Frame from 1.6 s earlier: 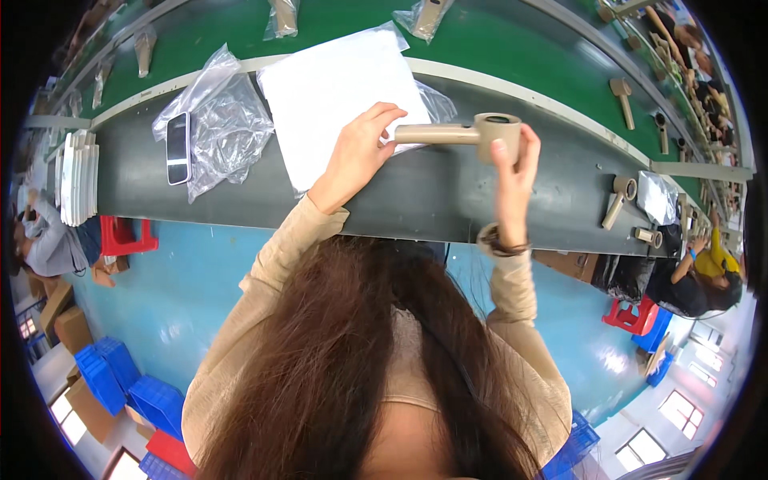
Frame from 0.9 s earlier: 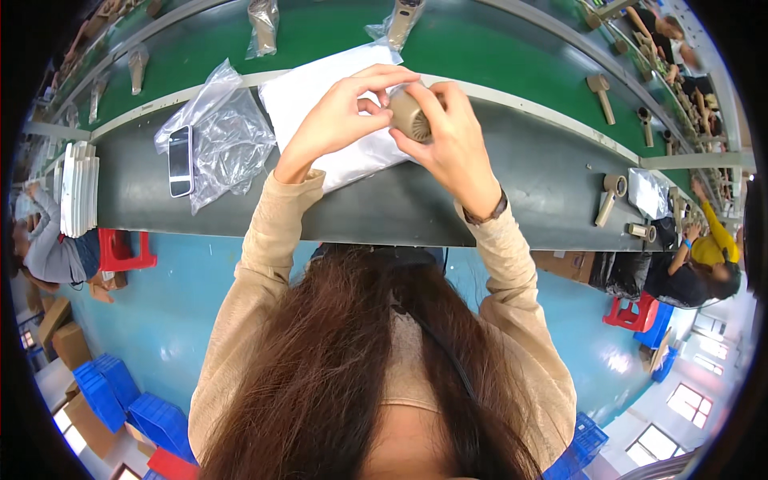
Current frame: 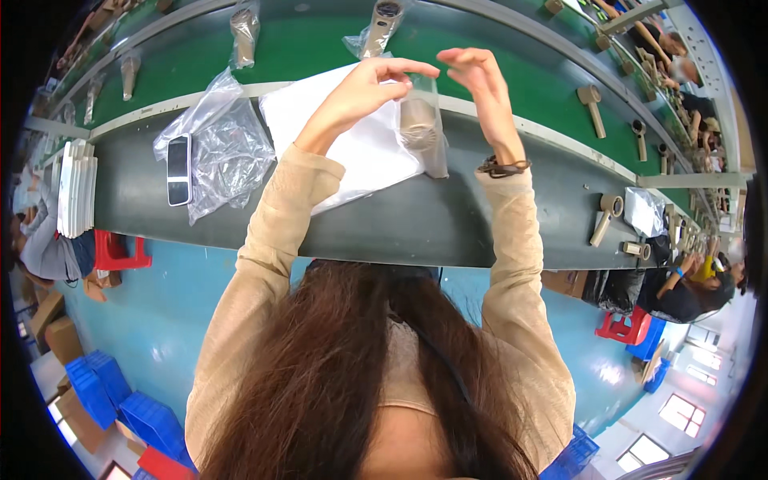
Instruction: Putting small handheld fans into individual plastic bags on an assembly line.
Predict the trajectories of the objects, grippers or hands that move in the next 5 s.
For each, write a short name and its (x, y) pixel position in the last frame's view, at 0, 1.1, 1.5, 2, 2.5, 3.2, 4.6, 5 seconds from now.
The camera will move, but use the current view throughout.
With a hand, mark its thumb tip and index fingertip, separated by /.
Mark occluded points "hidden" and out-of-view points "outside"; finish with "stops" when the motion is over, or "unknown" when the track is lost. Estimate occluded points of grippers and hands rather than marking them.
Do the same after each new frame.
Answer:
beige handheld fan: (420, 130) (439, 44) stops
beige handheld fan: (592, 108) (592, 108) (572, 87) (544, 128) (476, 180) (433, 168) (389, 147) (400, 142)
clear plastic bag: (422, 125) (435, 45) stops
clear plastic bag: hidden hidden hidden hidden hidden (413, 146) (392, 150) (405, 144)
left hand: (403, 94)/(434, 78) (376, 167)/(375, 165) (372, 155)/(373, 144) (391, 164)/(389, 149) (383, 162)/(388, 140) (401, 156)/(422, 126) (370, 105)/(378, 73) (382, 100)/(389, 77)
right hand: (454, 82)/(451, 61) (494, 36)/(499, 45) (560, 81)/(570, 79) (559, 118)/(559, 112) (484, 190)/(504, 169) (407, 178)/(450, 152) (399, 116)/(403, 126) (424, 102)/(437, 113)

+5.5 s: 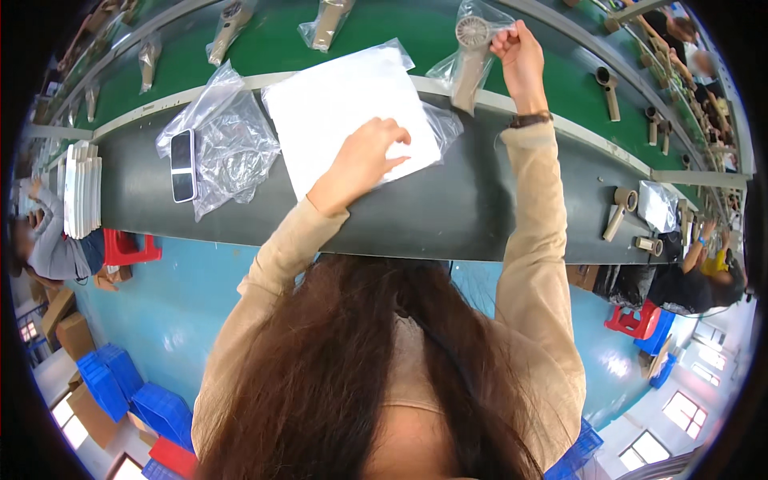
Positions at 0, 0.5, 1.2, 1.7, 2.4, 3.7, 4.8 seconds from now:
beige handheld fan: (470, 54) (490, 30) (364, 16) stops
beige handheld fan: (607, 91) (607, 91) (602, 67) (603, 78) (476, 180) (431, 157) (420, 146)
clear plastic bag: (466, 58) (487, 33) (359, 20) stops
left hand: (406, 151)/(402, 134) (391, 154)/(391, 145) (386, 148)/(383, 141) (373, 147)/(388, 129) (382, 151)/(399, 127) (400, 152)/(426, 116) (402, 127)/(404, 114)
right hand: (518, 23)/(511, 34) (519, 8)/(511, 16) (574, 67)/(596, 60) (587, 71)/(602, 65) (472, 198)/(516, 169) (417, 176)/(460, 139) (415, 162)/(423, 113)

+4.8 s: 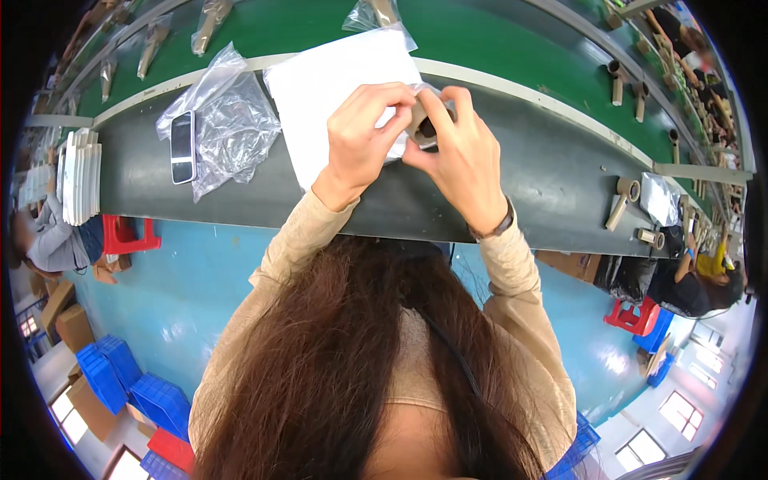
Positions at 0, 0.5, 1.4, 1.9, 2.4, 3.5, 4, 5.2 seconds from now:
beige handheld fan: (422, 120) (424, 101) (475, 25) (441, 20) stops
beige handheld fan: (616, 82) (616, 82) (616, 82) (600, 44) (587, 51) (445, 143) (437, 79) (393, 122)
clear plastic bag: (418, 110) (424, 103) (473, 25) (438, 22) stops
clear plastic bag: hidden hidden hidden hidden hidden (427, 118) (433, 74) (401, 117)
left hand: (404, 102)/(406, 89) (397, 57)/(395, 48) (393, 147)/(390, 143) (383, 152)/(381, 149) (397, 126)/(394, 127) (418, 116)/(421, 116) (406, 64)/(403, 60) (407, 60)/(407, 60)
right hand: (417, 140)/(425, 90) (448, 86)/(448, 82) outside (566, 43)/(589, 41) (594, 62)/(610, 55) (426, 163)/(464, 142) (425, 110)/(441, 59) (446, 53)/(441, 47)

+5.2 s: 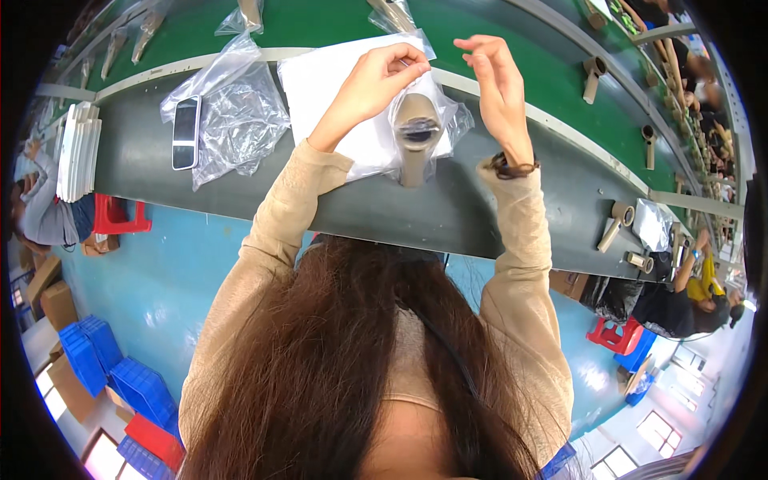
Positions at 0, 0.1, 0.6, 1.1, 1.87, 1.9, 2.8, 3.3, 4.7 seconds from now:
beige handheld fan: (415, 134) (416, 131) (492, 29) (475, 22) stops
beige handheld fan: (592, 77) (592, 77) (592, 77) (568, 103) (511, 164) (501, 170) (438, 146) (413, 104) (524, 41)
clear plastic bag: (418, 127) (420, 124) (491, 29) (470, 25) stops
clear plastic bag: hidden hidden hidden hidden hidden hidden (432, 125) (420, 107) (521, 41)
left hand: (425, 70)/(424, 69) (424, 65)/(423, 65) (422, 160)/(422, 145) (408, 153)/(404, 150) (416, 138)/(414, 134) (415, 136)/(413, 131) (422, 104)/(423, 98) (385, 48)/(382, 43) (416, 160)/(417, 152)
right hand: (467, 69)/(462, 61) (444, 89)/(448, 48) (521, 7)/(520, 10) (546, 24)/(573, 25) (520, 174)/(524, 152) (507, 178)/(518, 158) (408, 142)/(435, 99) (420, 98)/(427, 89) (529, 10)/(530, 12)

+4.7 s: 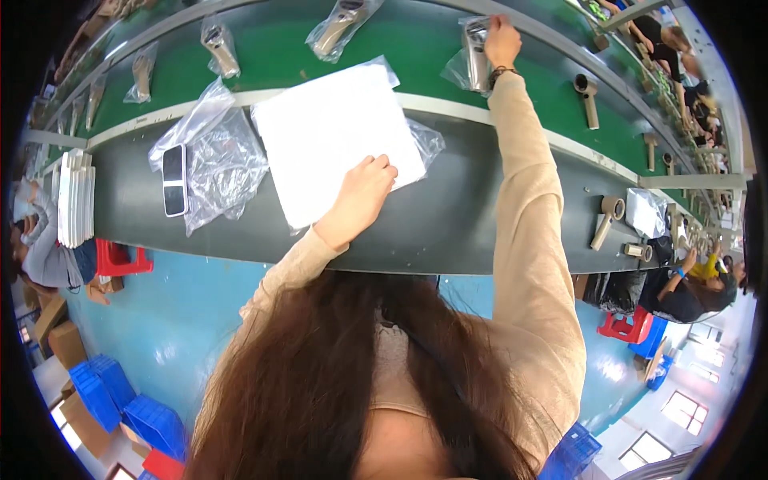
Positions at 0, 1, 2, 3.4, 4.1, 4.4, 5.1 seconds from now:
beige handheld fan: (478, 54) (314, 36) stops
beige handheld fan: (588, 98) (576, 74) (407, 160) (388, 166) (390, 173) (408, 162) (403, 154)
clear plastic bag: (472, 56) (311, 39) stops
clear plastic bag: hidden hidden (397, 141) (386, 167) (388, 169) (411, 162) (408, 150)
left hand: (393, 187)/(392, 179) (371, 169)/(369, 143) (382, 173)/(404, 121) (378, 123)/(398, 78) (379, 124)/(394, 86) (389, 124)/(408, 90) (387, 115)/(397, 83)
right hand: (492, 16)/(494, 18) (568, 71)/(584, 59) (397, 184)/(422, 148) (405, 132)/(387, 120) (430, 158)/(426, 148) (422, 143)/(422, 143) (440, 92)/(432, 94)

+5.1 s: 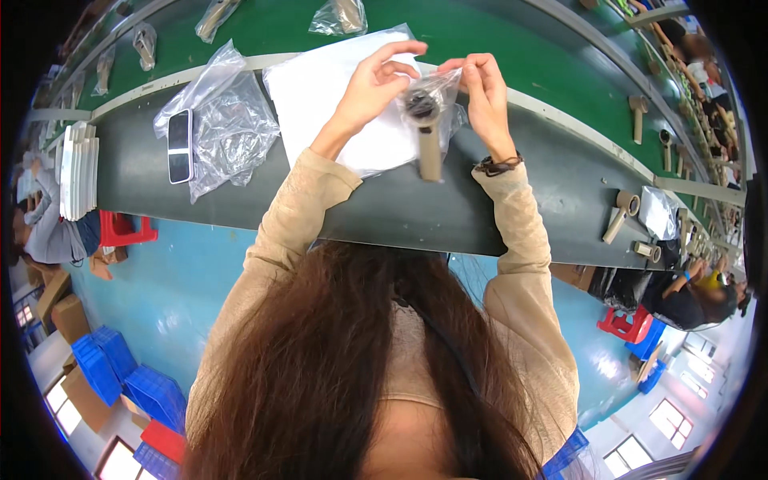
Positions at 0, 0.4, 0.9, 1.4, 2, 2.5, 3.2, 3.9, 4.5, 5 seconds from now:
beige handheld fan: (424, 124) (505, 35) outside stops
beige handheld fan: (637, 118) (637, 118) (637, 118) (626, 85) (516, 148) (447, 153) (380, 94) (503, 40) (492, 15) (492, 15)
beige handheld fan: (666, 146) (666, 146) (666, 146) (666, 146) (666, 146) (666, 146) (666, 146) (666, 146) (666, 146) (632, 110)
clear plastic bag: (428, 120) (502, 40) outside stops
clear plastic bag: hidden hidden hidden hidden hidden (426, 115) (394, 90) (498, 50) (477, 24) (477, 24)
left hand: (409, 82)/(422, 50) (418, 158)/(420, 144) (392, 139)/(388, 133) (379, 148)/(381, 132) (400, 127)/(396, 124) (415, 119)/(416, 116) (354, 55)/(351, 52) (414, 156)/(413, 143) (395, 141)/(393, 136) (390, 149)/(393, 143)
right hand: (466, 63)/(458, 65) outside/(536, 0) (564, 31)/(571, 33) (604, 77)/(623, 85) (539, 159)/(535, 132) (423, 155)/(466, 133) (411, 92)/(421, 73) (532, 0)/(533, 2) (524, 12)/(532, 11) (616, 102)/(633, 94)

